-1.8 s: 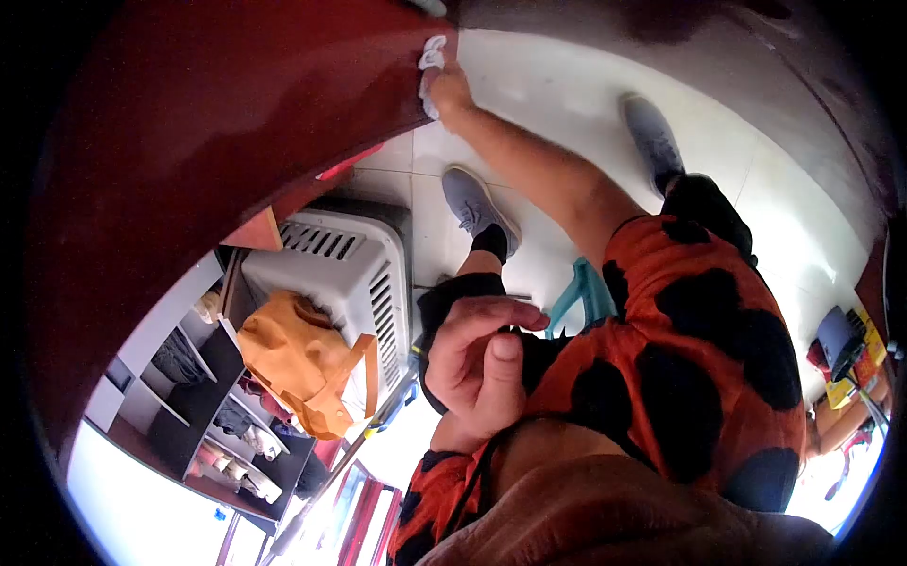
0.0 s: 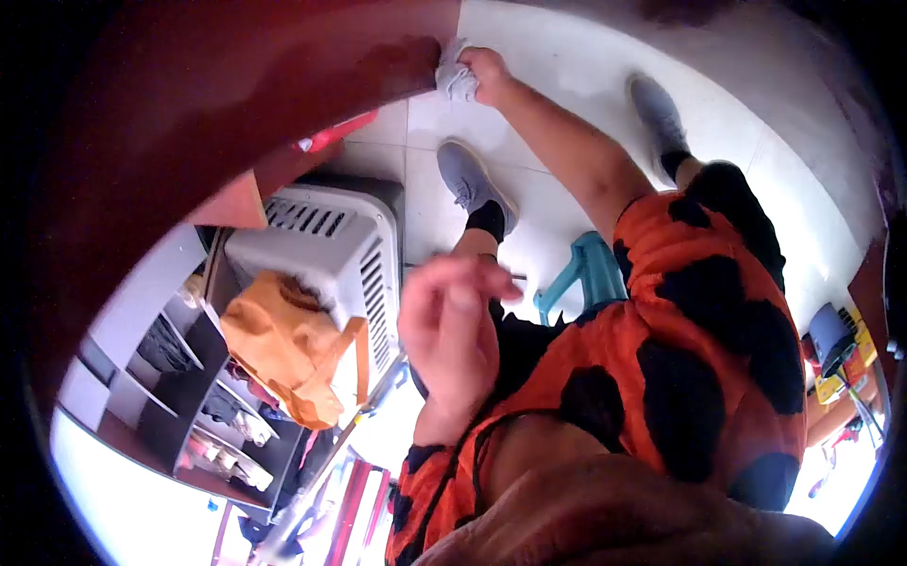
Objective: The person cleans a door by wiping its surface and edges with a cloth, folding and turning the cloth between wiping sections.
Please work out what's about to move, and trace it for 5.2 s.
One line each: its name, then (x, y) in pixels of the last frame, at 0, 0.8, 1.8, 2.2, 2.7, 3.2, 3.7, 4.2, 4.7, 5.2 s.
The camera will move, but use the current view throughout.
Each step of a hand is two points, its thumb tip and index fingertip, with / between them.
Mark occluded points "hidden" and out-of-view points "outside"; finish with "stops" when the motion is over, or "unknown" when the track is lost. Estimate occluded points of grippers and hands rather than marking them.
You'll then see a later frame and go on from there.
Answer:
white cleaning cloth: (455, 74) (600, 310) (646, 307) (631, 329) (620, 384) (647, 370) (630, 427) (611, 354) (597, 406) (576, 317)
left hand: (456, 288)/(466, 258) (536, 325)/(530, 296) (546, 317)/(564, 269) (635, 273)/(624, 246) (581, 298)/(587, 245) (593, 411)/(637, 356) (554, 474)/(623, 397) (578, 350)/(553, 320) (524, 426)/(557, 348) (522, 303)/(506, 234)
right hand: (457, 56)/(447, 57) (634, 333)/(598, 283) (804, 290)/(826, 184) (647, 444)/(623, 447) (630, 465)/(597, 498) (759, 295)/(773, 231) (658, 431)/(630, 397) (688, 369)/(678, 349) (647, 411)/(659, 373) (643, 349)/(587, 304)

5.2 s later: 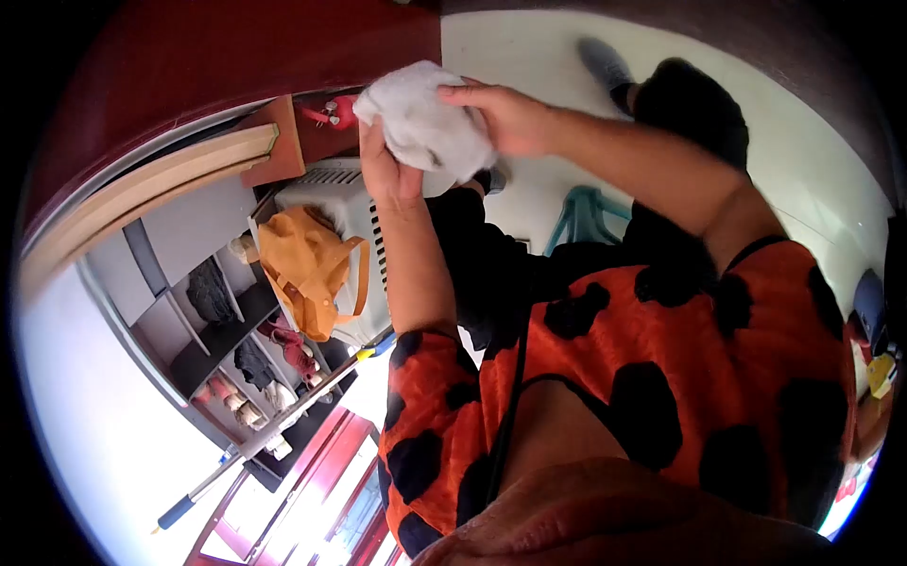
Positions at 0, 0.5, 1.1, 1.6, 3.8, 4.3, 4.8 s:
white cleaning cloth: (425, 119) (442, 41) (439, 24) (405, 12) hidden hidden hidden
left hand: (389, 114)/(386, 90) (411, 122)/(382, 96) (398, 134)/(378, 112) (401, 136)/(381, 112) unknown
right hand: (436, 97)/(415, 98) (444, 40)/(444, 30) (428, 29)/(430, 31) (400, 23)/(402, 23) unknown

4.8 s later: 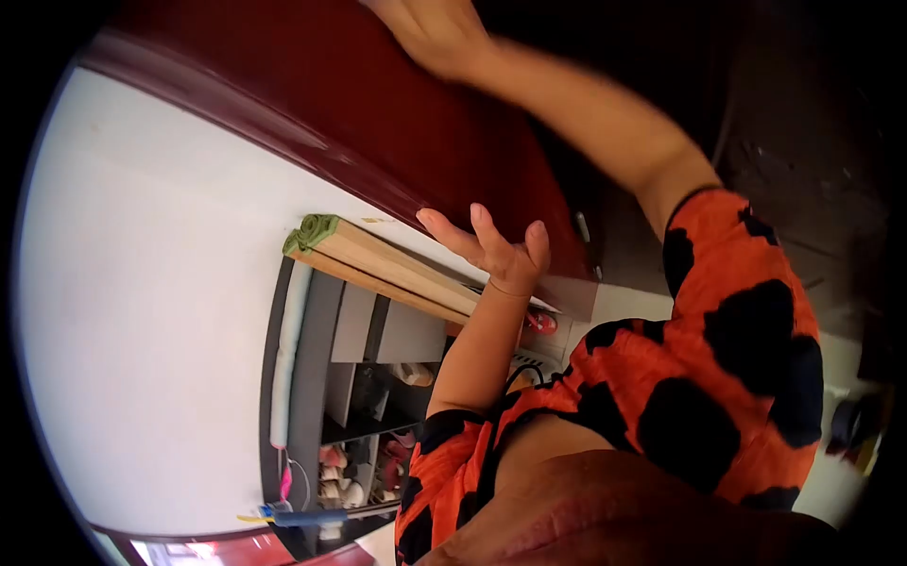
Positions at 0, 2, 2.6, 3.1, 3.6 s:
white cleaning cloth: hidden outside (393, 150) (459, 269) (480, 246)
left hand: (531, 225)/(474, 203) (517, 221)/(480, 208) (519, 228)/(480, 210) (534, 353)/(527, 333) (561, 407)/(551, 402)
right hand: (417, 48)/(408, 14) outside (230, 127)/(197, 141) (468, 252)/(461, 246) (491, 279)/(483, 274)

